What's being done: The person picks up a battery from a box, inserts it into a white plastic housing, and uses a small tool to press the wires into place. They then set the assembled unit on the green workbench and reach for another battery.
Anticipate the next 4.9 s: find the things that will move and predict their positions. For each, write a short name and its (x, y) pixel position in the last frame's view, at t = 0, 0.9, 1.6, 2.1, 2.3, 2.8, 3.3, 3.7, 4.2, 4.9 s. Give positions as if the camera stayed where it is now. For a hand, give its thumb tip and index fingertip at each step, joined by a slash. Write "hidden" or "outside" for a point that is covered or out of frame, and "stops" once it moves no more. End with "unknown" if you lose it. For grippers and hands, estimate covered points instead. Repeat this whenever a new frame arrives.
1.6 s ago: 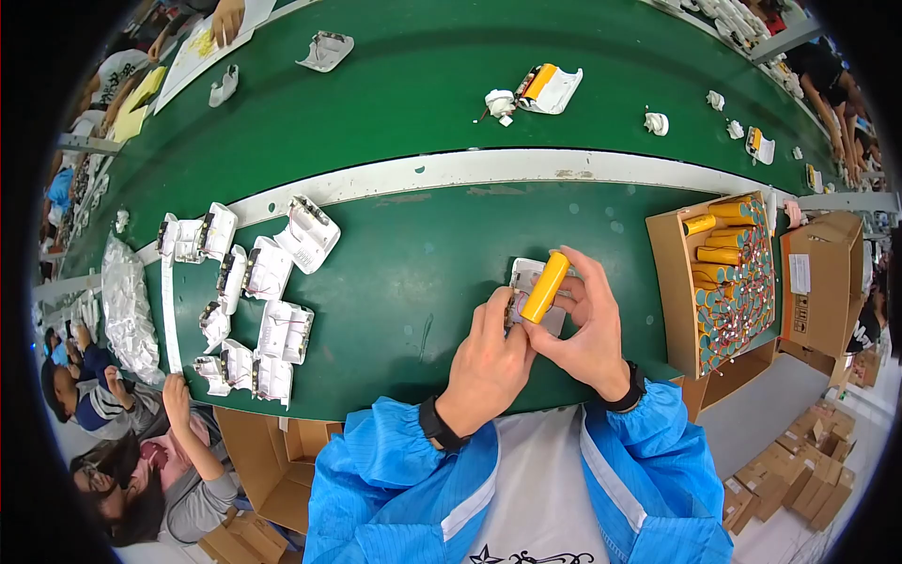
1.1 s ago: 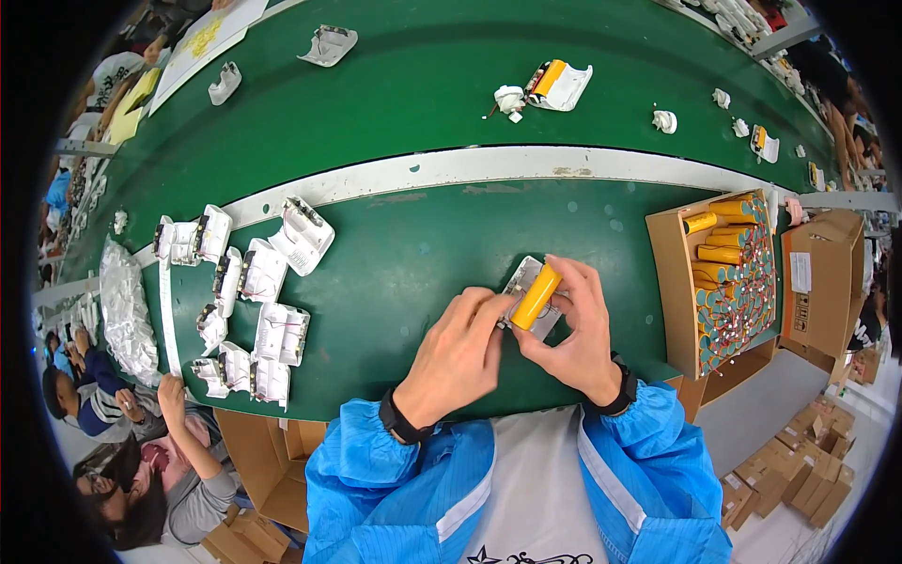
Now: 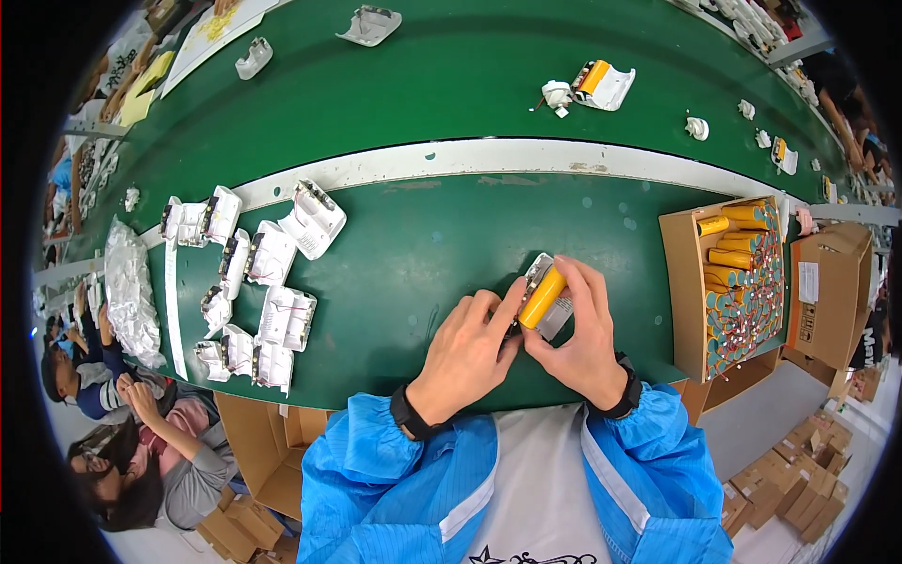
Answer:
white plastic housing: (544, 298) (549, 291) (510, 161) (429, 91) stops
yellow battery: (543, 296) (538, 284) (496, 137) (415, 91) stops
white plastic housing: (313, 220) (313, 220) (313, 220) (316, 218) (317, 218) (490, 256) (507, 273) (507, 273) (507, 278) (519, 275)
yellow battery: hidden hidden hidden (713, 243) (763, 289) (593, 385) (564, 371) (552, 353) hidden hidden
left hand: (511, 335)/(519, 281) (528, 303)/(508, 287) (488, 156)/(458, 155) (377, 112)/(351, 109) (322, 233)/(301, 162) (491, 271)/(456, 220) (545, 310)/(551, 301) (521, 310)/(519, 306) (499, 290)/(497, 243) (502, 299)/(496, 247)
right hand: (531, 325)/(557, 257) (532, 323)/(548, 259) (702, 244)/(698, 220) (713, 240)/(709, 219) (769, 262)/(755, 243) (587, 332)/(561, 368) (528, 332)/(542, 377) (539, 307)/(522, 327) (522, 286)/(521, 279) (512, 286)/(512, 279)

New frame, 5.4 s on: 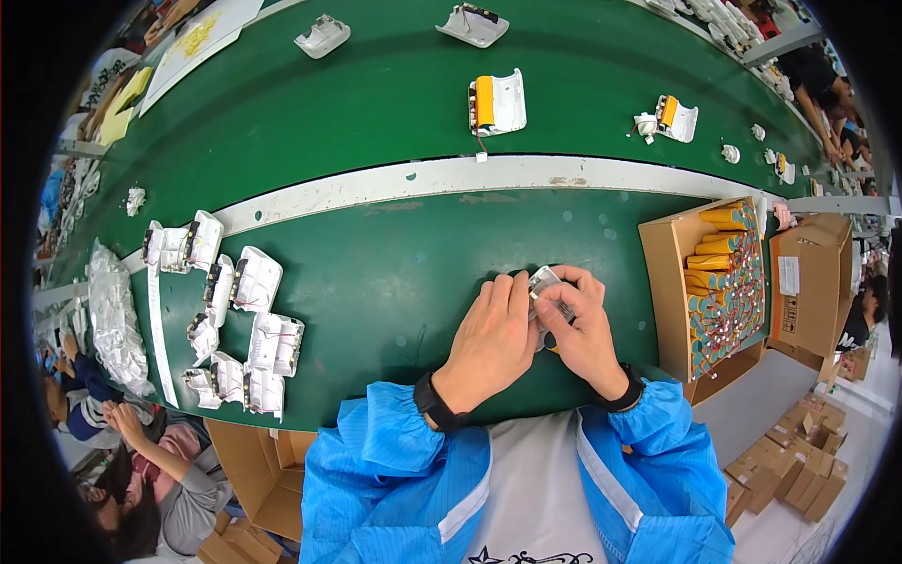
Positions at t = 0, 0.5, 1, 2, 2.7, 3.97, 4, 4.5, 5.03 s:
yellow battery: (554, 348) (554, 348) (554, 348) (551, 304) (553, 312) stops
left hand: (528, 324)/(524, 275) (533, 328)/(529, 278) (543, 325)/(525, 277) (537, 347)/(516, 285) (520, 355)/(515, 302) (520, 335)/(532, 311) (522, 334)/(529, 310) (527, 329)/(530, 313) (532, 315)/(524, 298)
right hand: (537, 309)/(535, 303) (539, 306)/(538, 300) (579, 330)/(592, 323) (545, 336)/(544, 306) (536, 344)/(543, 310) (531, 345)/(560, 283) (531, 345)/(559, 284) (528, 344)/(551, 285) (528, 343)/(559, 281)

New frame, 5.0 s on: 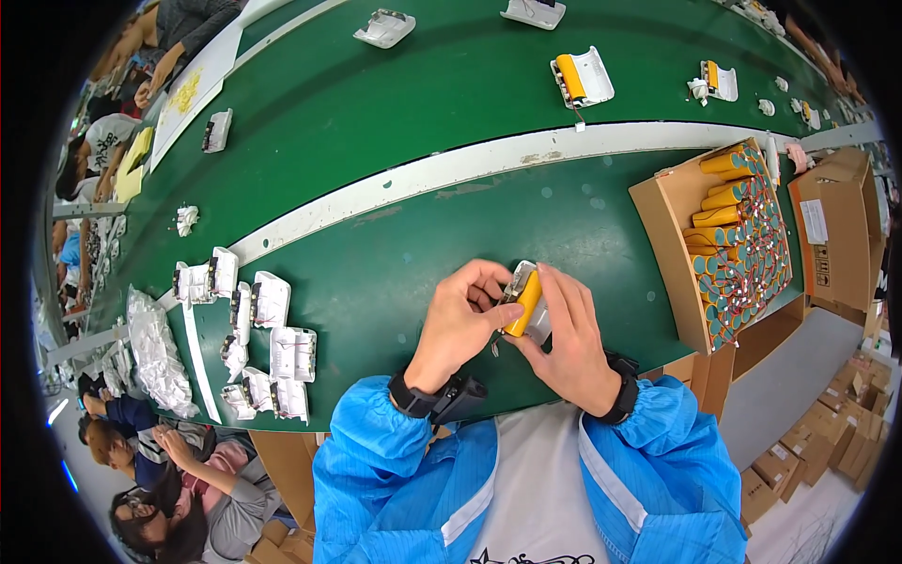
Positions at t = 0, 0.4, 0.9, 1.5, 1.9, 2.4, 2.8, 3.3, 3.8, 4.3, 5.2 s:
white plastic housing: (526, 302) (527, 292) (535, 292) (575, 294) (395, 116) (367, 96) stops
yellow battery: (524, 302) (527, 287) (530, 289) (563, 282) (376, 105) (353, 99) stops
white plastic housing: (534, 11) (534, 11) (534, 11) (534, 11) (534, 11) (534, 11) (552, 54) (495, 229) (495, 229) (503, 234) (510, 246)
yellow battery: hidden hidden hidden hidden (702, 223) (677, 206) (796, 310) (610, 392) (522, 386) (515, 284) (509, 292)
left hand: (518, 307)/(509, 291) (523, 304)/(523, 268) (516, 303)/(517, 265) (534, 291)/(511, 256) (374, 127)/(352, 127) (546, 24)/(550, 9) (549, 75)/(543, 70) (527, 294)/(524, 285) (512, 328)/(510, 321) (498, 256)/(472, 210) (497, 270)/(482, 220)
right hand: (518, 335)/(535, 271) (524, 327)/(534, 266) (526, 333)/(532, 270) (724, 233)/(729, 206) (693, 258)/(693, 238) (659, 223)/(658, 199) (761, 281)/(731, 287) (582, 306)/(563, 345) (526, 321)/(518, 317) (521, 238)/(518, 239) (505, 250)/(505, 250)

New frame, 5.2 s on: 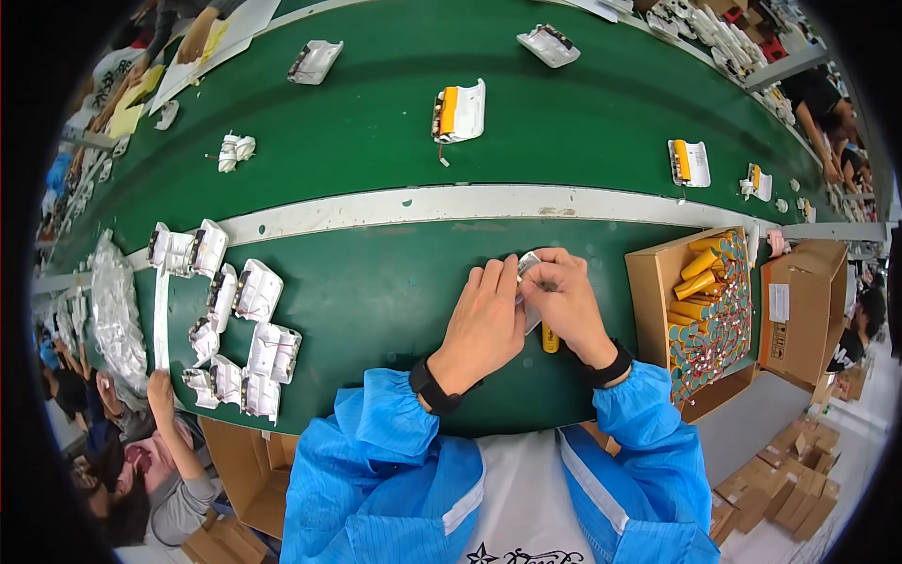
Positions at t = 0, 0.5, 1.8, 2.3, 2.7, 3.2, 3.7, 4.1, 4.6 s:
white plastic housing: (530, 286) (540, 290) (524, 295) (516, 302) (510, 307) (507, 312) (496, 309) stops
yellow battery: (550, 336) (550, 336) (533, 311) (515, 310) (507, 309) (517, 310) (518, 304) (516, 312) (514, 311)
left hand: (516, 306)/(513, 257) (524, 308)/(515, 259) (502, 337)/(501, 280) (478, 337)/(490, 287) (479, 344)/(494, 288) (481, 316)/(488, 290) (480, 329)/(491, 304) (481, 310)/(484, 299) (472, 308)/(475, 299)
right hand: (524, 288)/(524, 288) (569, 283)/(575, 275) (522, 328)/(520, 299) (507, 333)/(532, 277) (501, 335)/(518, 276) (492, 337)/(526, 277) (490, 344)/(514, 279) stops

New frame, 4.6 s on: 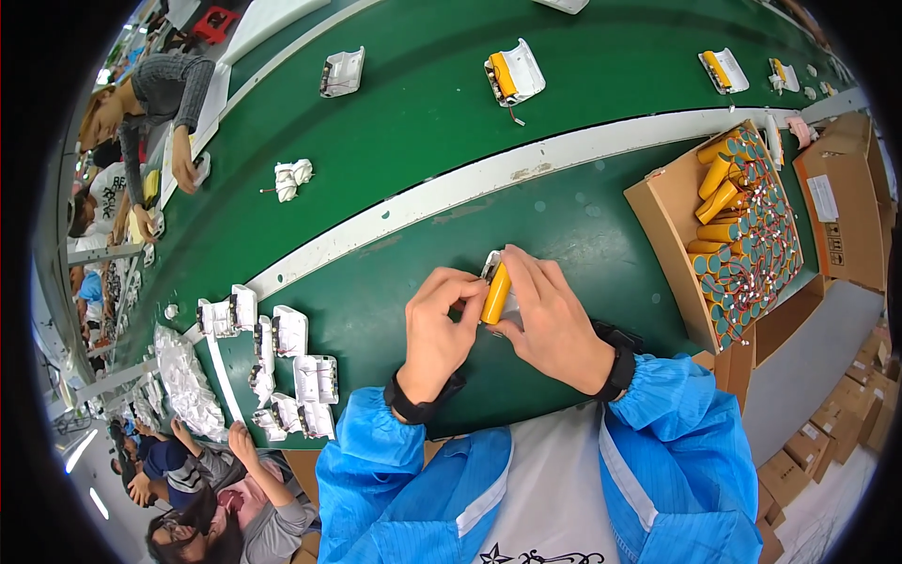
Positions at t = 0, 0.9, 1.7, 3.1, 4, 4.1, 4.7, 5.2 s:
white plastic housing: (499, 288) (511, 289) (519, 288) (512, 308) (518, 307) (518, 309) (515, 318) (509, 322)
left hand: (480, 292)/(479, 283) (496, 305)/(490, 277) (508, 295)/(499, 251) (520, 289)/(511, 271) (525, 283)/(524, 263) (525, 285)/(526, 267) (515, 288)/(522, 277) (507, 294)/(516, 279)
right hand: (504, 323)/(505, 252) (526, 301)/(523, 250) (528, 283)/(522, 250) (531, 289)/(519, 268) (537, 281)/(521, 264) (538, 282)/(522, 265) (533, 286)/(521, 277) (526, 291)/(520, 292)

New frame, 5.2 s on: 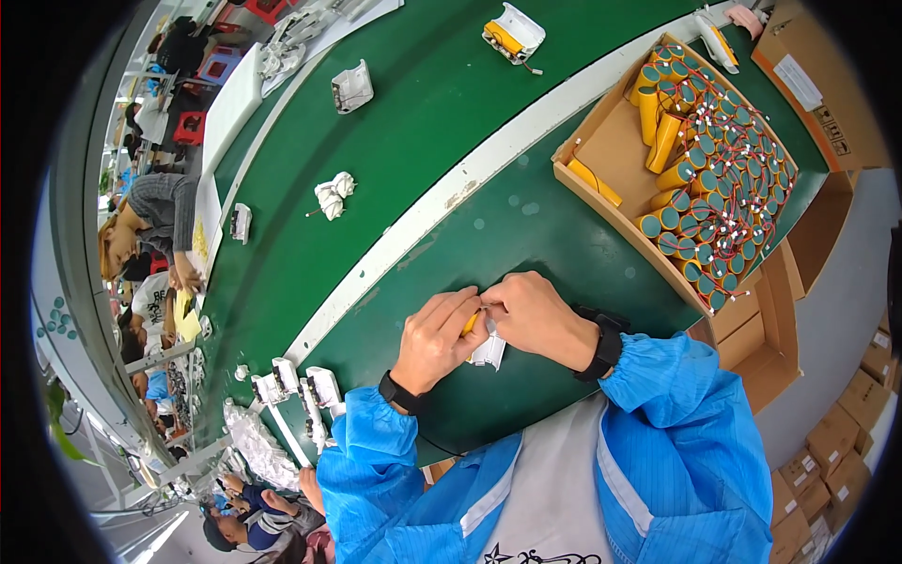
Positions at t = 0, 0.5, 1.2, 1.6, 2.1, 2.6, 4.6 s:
white plastic housing: (485, 340) (484, 342) (485, 332) (487, 332) (489, 334) (493, 338) (503, 327)
yellow battery: (471, 323) (469, 328) (473, 319) (474, 330) (477, 333) (482, 336) (491, 326)
left hand: (478, 315)/(478, 301) (482, 320)/(475, 294) (486, 316)/(475, 293) (472, 296)/(473, 285) (468, 302)/(470, 299) (468, 306)/(471, 303) (476, 310)/(471, 298)
right hand: (494, 308)/(491, 309) (495, 308)/(494, 309) (504, 303)/(495, 301) (503, 302)/(495, 298) (496, 308)/(492, 304) (473, 332)/(486, 311) (516, 304)/(509, 292)

